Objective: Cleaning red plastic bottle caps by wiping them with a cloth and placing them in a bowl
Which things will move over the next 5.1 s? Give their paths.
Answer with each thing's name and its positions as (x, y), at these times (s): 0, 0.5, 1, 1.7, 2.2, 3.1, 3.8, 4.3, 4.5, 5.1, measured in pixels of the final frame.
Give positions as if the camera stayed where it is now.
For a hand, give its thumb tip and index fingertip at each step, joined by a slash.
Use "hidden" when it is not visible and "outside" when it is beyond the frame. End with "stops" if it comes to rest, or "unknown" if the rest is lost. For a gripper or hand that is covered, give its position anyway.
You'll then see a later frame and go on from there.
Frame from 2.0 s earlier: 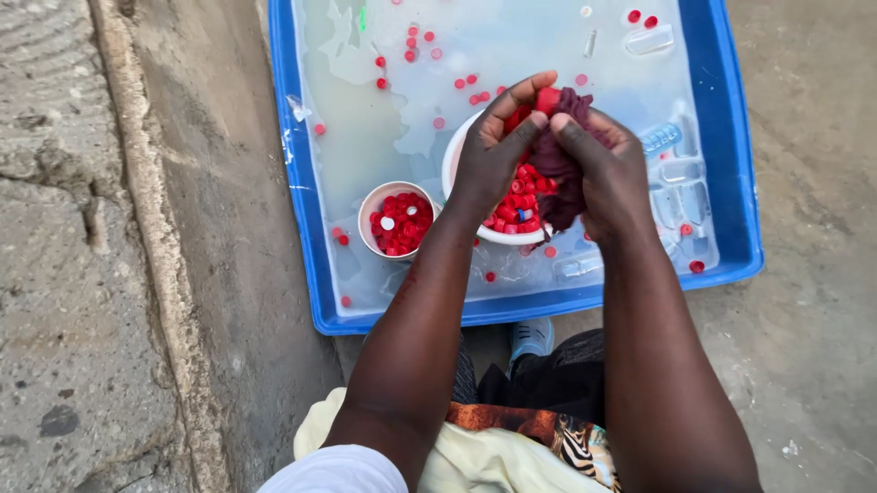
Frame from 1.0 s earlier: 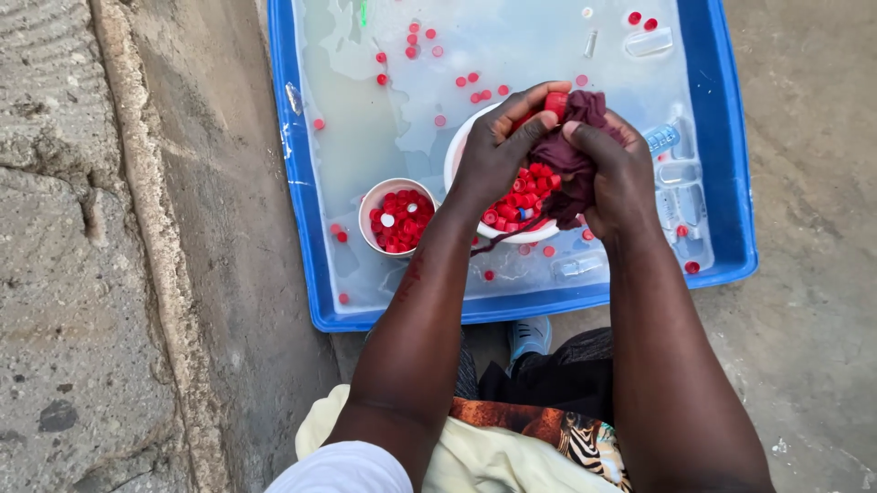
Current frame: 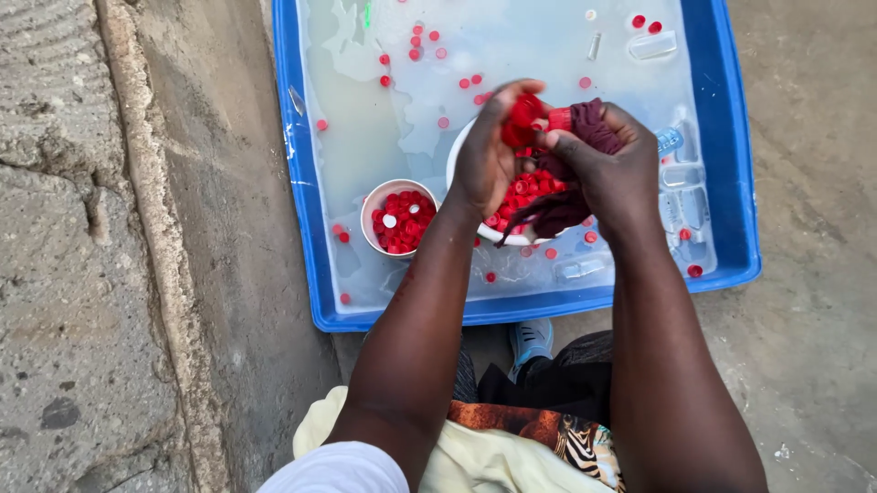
maroon cloth: (575, 162) (564, 166) (555, 160) (543, 136) (570, 135) (561, 140) (550, 163) (545, 156) (553, 150) (561, 156)
left hand: (505, 95)/(542, 87) (550, 132)/(550, 112) (525, 102)/(540, 95) (526, 97)/(529, 93) (518, 97)/(531, 81) (543, 101)/(547, 63) (529, 96)/(549, 94) (518, 82)/(551, 96) (518, 87)/(547, 87) (542, 106)/(548, 69)
right hand: (547, 136)/(561, 130) (536, 155)/(533, 143) (535, 129)/(536, 125) (518, 147)/(524, 140) (562, 112)/(557, 108) (584, 107)/(584, 95) (540, 127)/(542, 111) (519, 148)/(535, 126) (545, 130)/(545, 113) (559, 126)/(551, 97)

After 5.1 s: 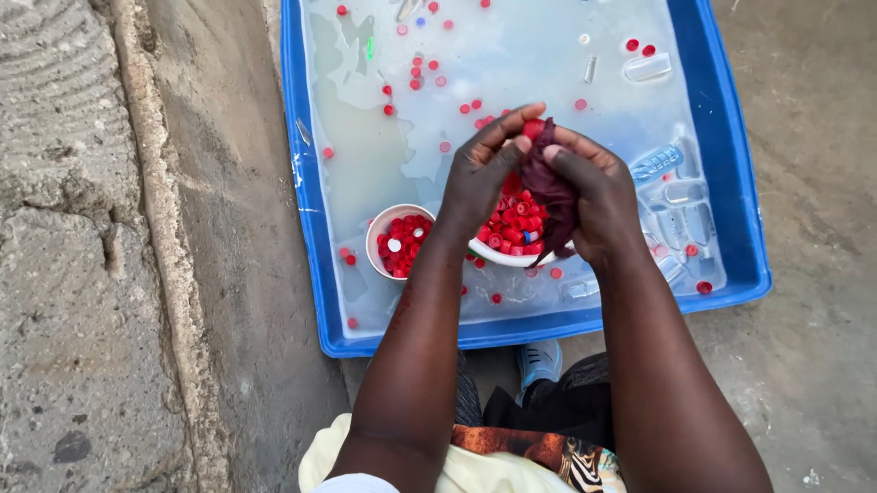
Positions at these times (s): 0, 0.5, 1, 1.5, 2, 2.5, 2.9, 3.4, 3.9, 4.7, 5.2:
maroon cloth: (551, 185) (547, 197) (545, 193) (548, 186) (537, 178) (553, 199) (586, 167) (615, 158) (604, 159) (566, 169) (587, 210)
handful of red bottle caps: (526, 142) (526, 148) (515, 159) (521, 160) (519, 148) (503, 160) (426, 204) hidden hidden hidden hidden
left hand: (529, 138)/(534, 103) (521, 131)/(538, 126) (512, 121)/(538, 126) (532, 128)/(535, 113) (520, 129)/(534, 113) (496, 124)/(527, 129) (420, 183)/(431, 177) (419, 229)/(413, 217) (468, 191)/(458, 166) (516, 186)/(511, 170) (499, 160)/(523, 162)
right hand: (547, 157)/(539, 129) (534, 163)/(534, 141) (521, 185)/(523, 156) (517, 181)/(521, 160) (529, 170)/(529, 139) (553, 167)/(541, 150) (591, 142)/(587, 128) (628, 123)/(625, 104) (611, 130)/(605, 116) (566, 145)/(554, 128) (577, 173)/(582, 163)

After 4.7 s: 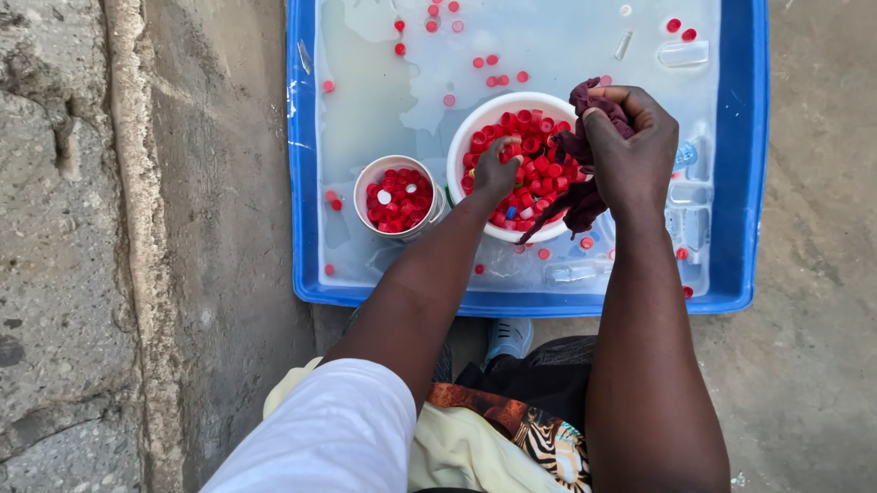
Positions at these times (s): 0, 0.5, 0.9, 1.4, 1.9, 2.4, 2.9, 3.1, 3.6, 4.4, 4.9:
maroon cloth: (586, 144) (598, 194) (581, 233) (574, 200) (565, 183) (565, 190) (558, 187) (560, 205) (554, 204) (557, 218) (552, 215)
handful of red bottle caps: (511, 151) (522, 156) (536, 196) (535, 175) (534, 185) (539, 181) (538, 184) (549, 161) (535, 188) (524, 200) (537, 182)
left hand: (525, 157)/(523, 139) (514, 121)/(540, 129) (542, 154)/(560, 165) (546, 145)/(574, 140) (551, 148)/(566, 139) (556, 149)/(564, 144) (548, 154)/(555, 165) (554, 149)/(565, 137) (545, 159)/(555, 167) (538, 195)/(551, 180) (545, 173)/(553, 170)
right hand: (592, 117)/(583, 94) (597, 151)/(605, 140) (603, 191)/(607, 194) (594, 163)/(598, 155) (564, 168)/(581, 150) (554, 177)/(561, 155) (537, 174)/(549, 163) (560, 159)/(568, 151) (534, 181)/(543, 174) (526, 205)/(535, 192) (543, 189)/(546, 182)

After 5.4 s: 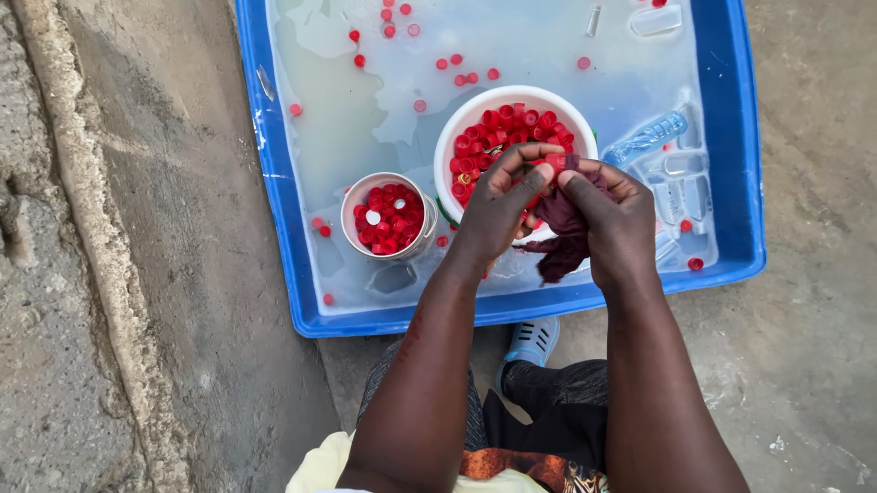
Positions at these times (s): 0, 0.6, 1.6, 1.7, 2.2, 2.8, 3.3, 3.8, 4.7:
maroon cloth: (565, 219) (567, 203) (560, 194) (579, 205) (565, 197) (555, 215) (567, 213) (576, 168) (557, 207)
handful of red bottle caps: (544, 181) (536, 183) (540, 167) (543, 159) (517, 161) (533, 173) (540, 165) (546, 171) (531, 172)
left hand: (550, 165)/(558, 148) (531, 157)/(552, 184) (549, 153)/(554, 148) (538, 147)/(546, 138) (493, 144)/(519, 134) (532, 152)/(543, 150) (546, 155)/(566, 118) (559, 173)/(567, 130) (533, 144)/(550, 145)
right hand: (565, 177)/(563, 167) (538, 184)/(546, 171) (549, 184)/(550, 164) (593, 167)/(584, 147) (530, 187)/(541, 169) (537, 193)/(538, 163) (567, 180)/(554, 154) (582, 157)/(576, 141) (519, 199)/(532, 169)

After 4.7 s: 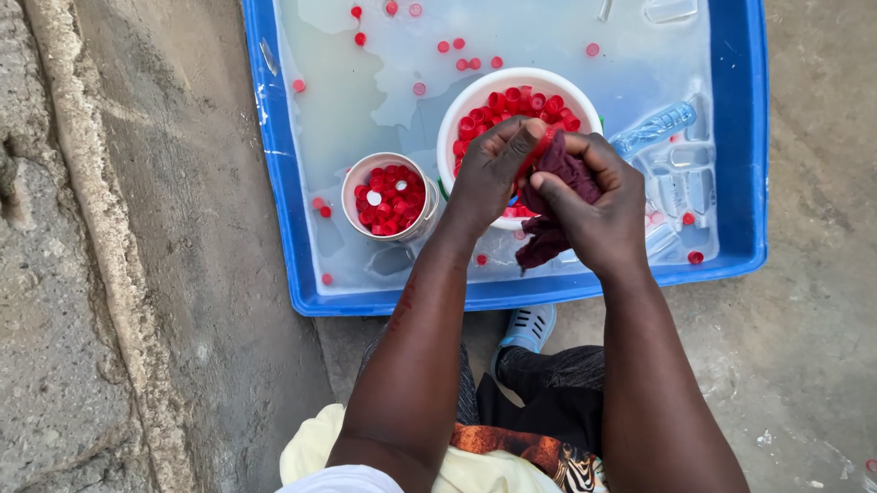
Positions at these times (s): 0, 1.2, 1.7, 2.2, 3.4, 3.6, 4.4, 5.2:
maroon cloth: (559, 189) (570, 190) (535, 204) (539, 203) (549, 193) (540, 186) (569, 195) (563, 164)
handful of red bottle caps: (534, 153) (526, 136) (469, 123) (489, 130) (537, 141) (518, 149) (538, 150) (528, 180)
left hand: (538, 125)/(555, 127) (511, 102)/(547, 117) (430, 93)/(482, 83) (466, 105)/(495, 99) (544, 124)/(558, 106) (524, 118)/(541, 137) (546, 135)/(566, 120) (548, 124)/(556, 137)
right hand: (521, 180)/(536, 149) (568, 153)/(587, 136) (528, 175)/(532, 162) (542, 157)/(543, 148) (549, 148)/(545, 135) (531, 162)/(542, 133) (564, 162)/(553, 140) (541, 152)/(552, 145)

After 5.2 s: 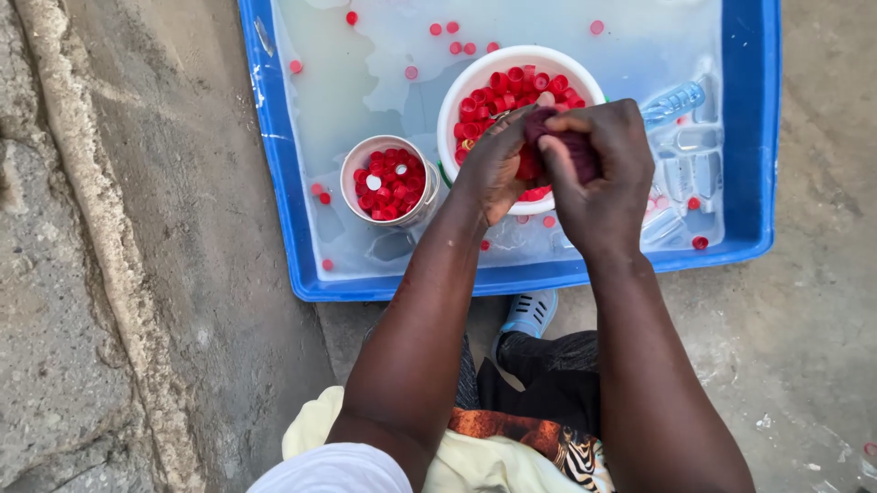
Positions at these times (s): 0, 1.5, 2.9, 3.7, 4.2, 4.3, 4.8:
maroon cloth: (565, 144) (585, 151) (615, 136) (563, 163) (549, 163) (552, 170) (588, 140)
handful of red bottle caps: hidden hidden (511, 131) (526, 119) (524, 115) (525, 124) (523, 123)
left hand: (550, 103)/(558, 116) (394, 157)/(353, 138) (522, 141)/(511, 103) (546, 116)/(553, 80) (533, 99)/(545, 76) (527, 97)/(553, 96) (510, 83)/(552, 98)
right hand: (542, 131)/(553, 123) (601, 119)/(594, 100) (628, 101)/(623, 88) (566, 115)/(556, 101) (544, 130)/(544, 94) (541, 142)/(541, 114) (602, 116)/(602, 95)

